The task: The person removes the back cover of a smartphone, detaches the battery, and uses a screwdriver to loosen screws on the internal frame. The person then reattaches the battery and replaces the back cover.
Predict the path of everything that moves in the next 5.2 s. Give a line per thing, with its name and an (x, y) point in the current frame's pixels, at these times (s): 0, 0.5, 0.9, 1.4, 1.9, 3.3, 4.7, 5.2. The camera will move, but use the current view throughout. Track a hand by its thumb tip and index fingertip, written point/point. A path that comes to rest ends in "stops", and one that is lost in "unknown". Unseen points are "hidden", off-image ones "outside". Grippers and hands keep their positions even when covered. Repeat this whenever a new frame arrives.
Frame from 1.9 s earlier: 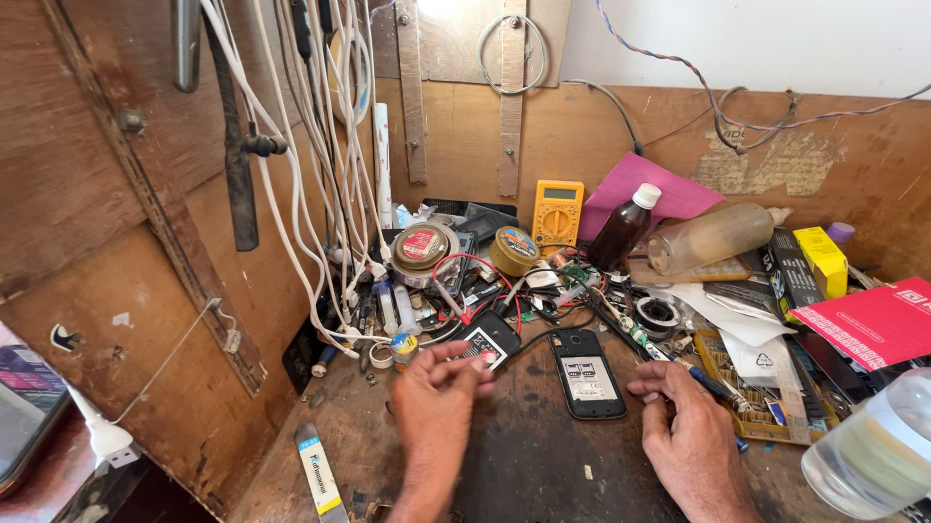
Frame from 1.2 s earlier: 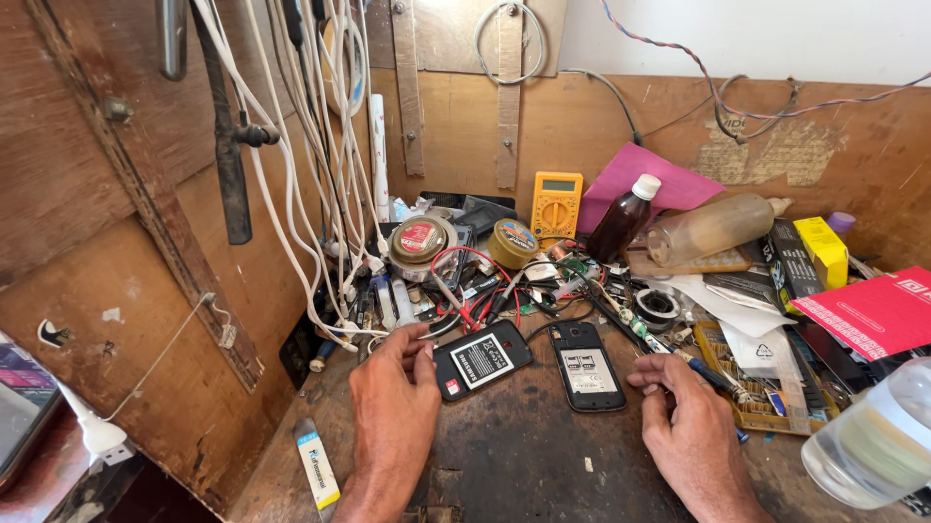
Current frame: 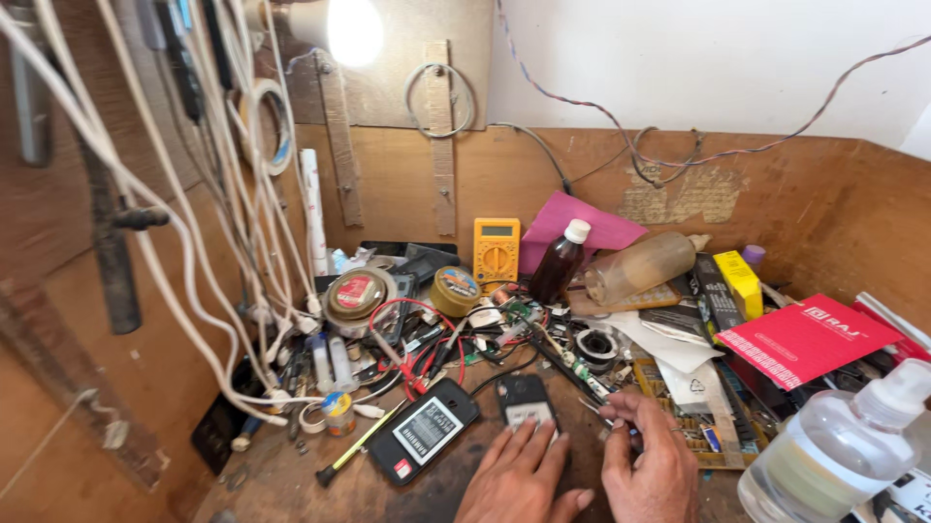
black phone back cover with Samsung battery: (423, 433) (423, 433) (423, 433) (423, 433) (423, 433) (423, 433) (300, 508) (272, 481)
smartphone body with teal inner frame: (528, 411) (533, 455) stops
left hand: (583, 498)/(559, 436) (527, 439)/(534, 421) (543, 381)/(565, 337) (508, 384)/(536, 366) (543, 345)/(548, 327) (472, 373)/(467, 355) outside/(253, 465) (281, 494)/(236, 460)
right hand: (623, 424)/(618, 395) (632, 419)/(624, 401) (635, 412)/(629, 394) (602, 415)/(608, 379) (601, 424)/(586, 402) (594, 424)/(592, 412) (595, 441)/(591, 426) (588, 441)/(588, 421)

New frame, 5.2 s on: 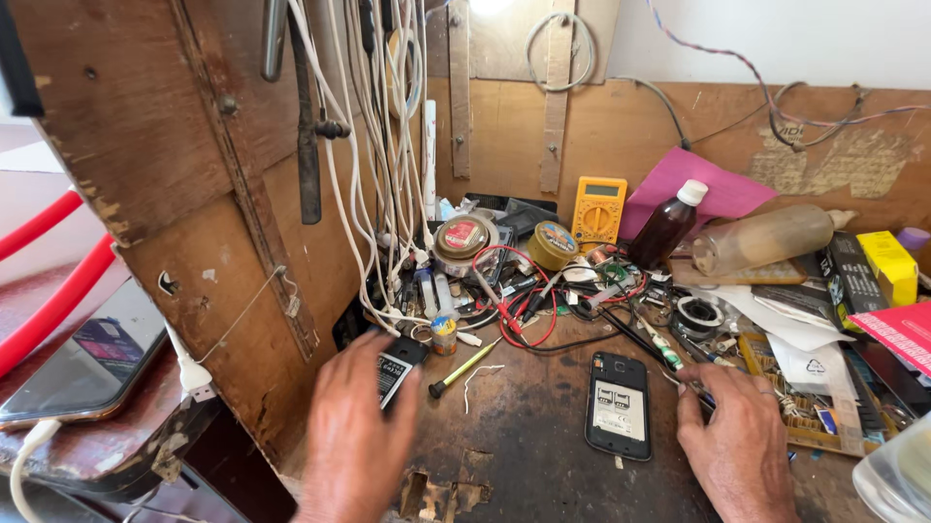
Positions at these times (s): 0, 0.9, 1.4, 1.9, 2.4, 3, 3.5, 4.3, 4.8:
smartphone body with teal inner frame: (618, 407) (633, 406) (624, 353) (625, 339) (637, 337) (629, 331) (632, 333) (622, 338) (621, 339)
left hand: (412, 372)/(380, 337) (661, 395)/(611, 345) (612, 330)/(615, 314) (606, 317)/(613, 290) (624, 322)/(618, 277) (629, 320)/(611, 283) (627, 324)/(614, 274) (625, 335)/(616, 271) (622, 336)/(611, 272)
right hand: (687, 394)/(688, 375) (695, 365)/(701, 358) (697, 356)/(701, 347) (650, 368)/(680, 337) (626, 387)/(664, 327) (651, 371)/(646, 341) (652, 372)/(652, 338) (623, 330)/(618, 298) (624, 334)/(614, 303)

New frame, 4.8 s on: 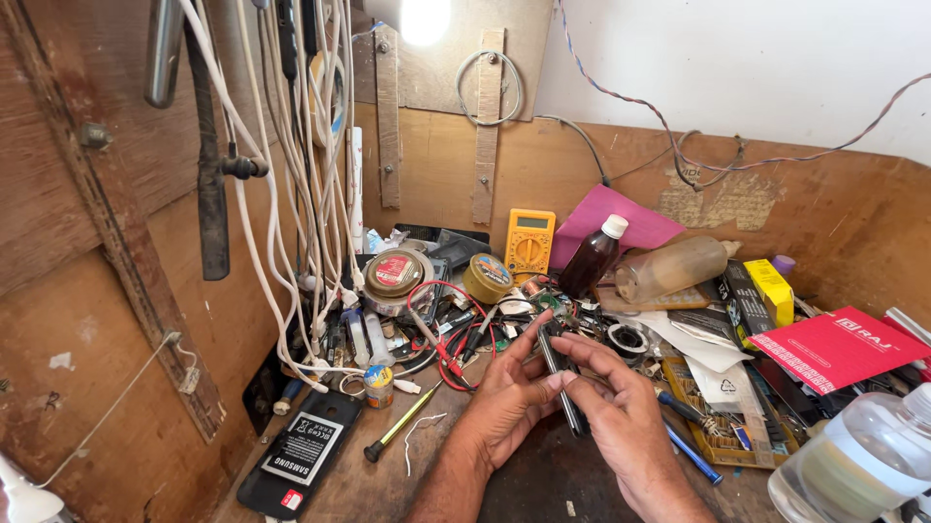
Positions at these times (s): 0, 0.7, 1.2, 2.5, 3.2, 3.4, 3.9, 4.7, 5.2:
smartphone body with teal inner frame: (561, 379) (563, 378) (565, 367) (597, 358) (608, 360) (610, 363) (616, 368) stops
phone display panel with orange flex cable: hidden hidden hidden (560, 377) (548, 375) (536, 371) (501, 359) (471, 363) (464, 357)
left hand: (565, 381)/(549, 311) (564, 382)/(550, 311) (562, 373)/(543, 310) (544, 364)/(544, 323) (539, 363)/(531, 330) (524, 360)/(507, 328) (491, 348)/(472, 317) (464, 342)/(435, 306) (479, 353)/(458, 316)
right hand: (566, 378)/(554, 346) (568, 377)/(558, 343) (556, 402)/(571, 361) (610, 377)/(614, 360) (637, 372)/(618, 357) (645, 370)/(616, 362) (656, 373)/(620, 369) (666, 375)/(617, 370) (665, 372)/(615, 368)

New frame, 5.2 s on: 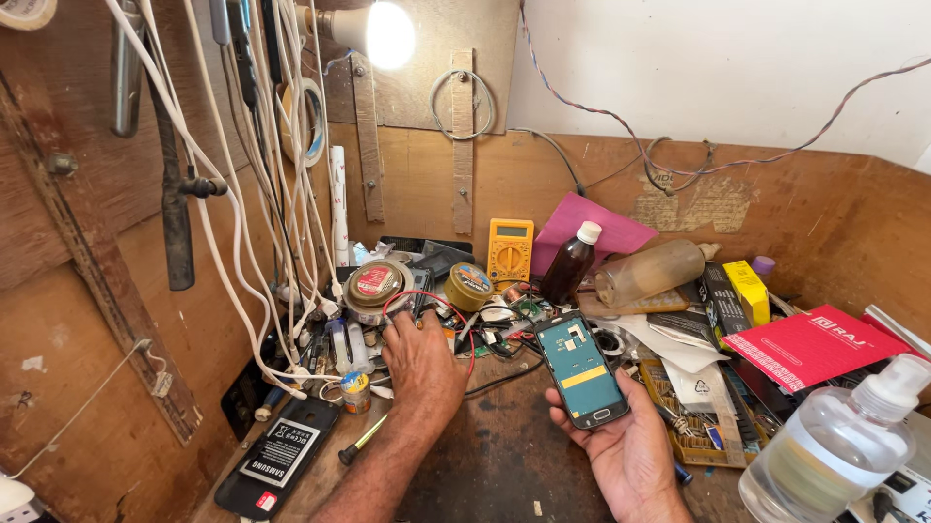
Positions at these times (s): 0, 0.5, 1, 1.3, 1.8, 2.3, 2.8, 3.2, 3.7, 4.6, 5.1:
smartphone body with teal inner frame: (580, 370) (578, 371) (546, 377) (544, 384) (541, 390) (543, 386) (541, 381) (543, 382) (544, 381) (534, 369) (536, 371)
left hand: (450, 359)/(430, 324) (531, 358)/(533, 342) (521, 358)/(523, 345) (521, 364)/(522, 346) (518, 368)/(522, 349) (518, 364)/(519, 351) (514, 360)/(516, 348) (521, 367)/(521, 348) (524, 368)/(526, 349) (510, 361)/(510, 338) (513, 358)/(515, 341)
right hand: (626, 372)/(581, 369) (622, 371)/(578, 366) (579, 379)/(570, 379) (563, 387)/(557, 386) (560, 390)/(553, 390) (571, 380)/(557, 382) (577, 378)/(561, 381) (544, 400)/(550, 382) (557, 389)/(552, 385) stops

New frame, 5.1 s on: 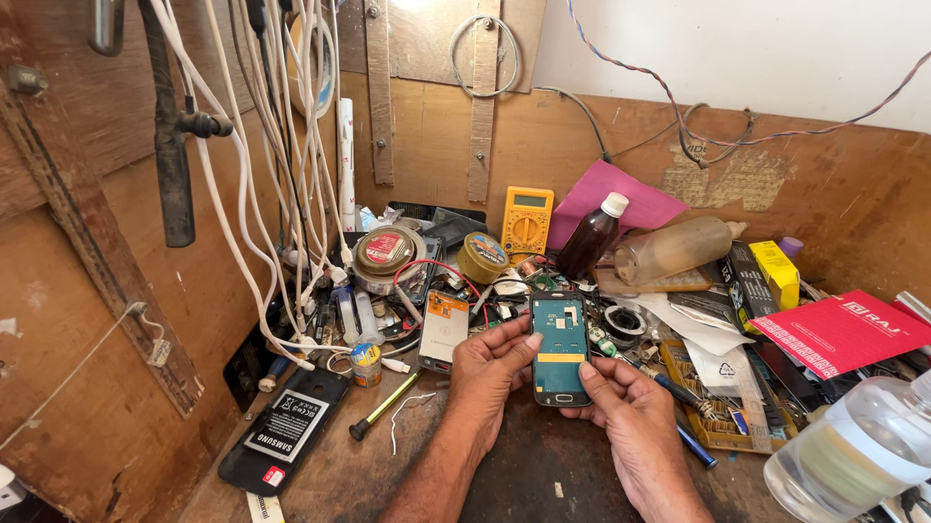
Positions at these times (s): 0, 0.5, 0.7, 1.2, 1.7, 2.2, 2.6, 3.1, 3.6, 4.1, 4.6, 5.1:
smartphone body with teal inner frame: (560, 350) (548, 346) (532, 337) (542, 335) (545, 330) (540, 329) (546, 328) (544, 329) stops
blue precision screwdriver: (692, 443) (692, 443) (684, 433) (663, 411) (693, 384) (640, 334) (638, 323) (632, 331) (616, 338) (603, 342) (586, 344) (594, 345)
left hand: (538, 336)/(538, 318) (537, 341)/(542, 329) (522, 337)/(526, 330) (539, 358)/(535, 312) (540, 355)/(540, 309) (524, 340)/(539, 316) (519, 316)/(544, 313) (542, 343)/(537, 313) (542, 342)/(536, 310) (542, 343)/(532, 310) (540, 344)/(531, 313) (538, 345)/(520, 312)
right hand: (589, 368)/(573, 366) (583, 369)/(576, 357) (638, 379)/(640, 367) (677, 438)/(703, 435) (685, 384)/(701, 377) (666, 318)/(654, 313) (638, 321)/(663, 303) (626, 332)/(661, 297) (606, 343)/(643, 303) (592, 350)/(625, 308) (573, 360)/(590, 311) (591, 351)/(611, 302)

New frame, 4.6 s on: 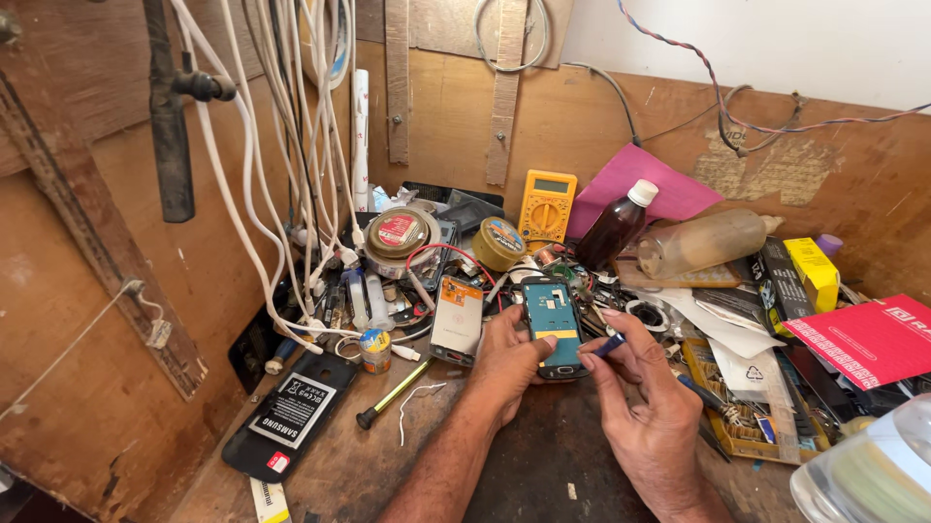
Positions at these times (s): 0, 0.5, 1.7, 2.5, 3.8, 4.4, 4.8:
blue precision screwdriver: (608, 346) (617, 347) (618, 341) (617, 340) (631, 342) (613, 347) (652, 338)
right hand: (591, 361)/(613, 309) (611, 352)/(636, 300) (620, 340)/(640, 292) (615, 345)/(645, 292) (623, 347)/(662, 298) (592, 358)/(621, 315) (649, 339)/(697, 294)

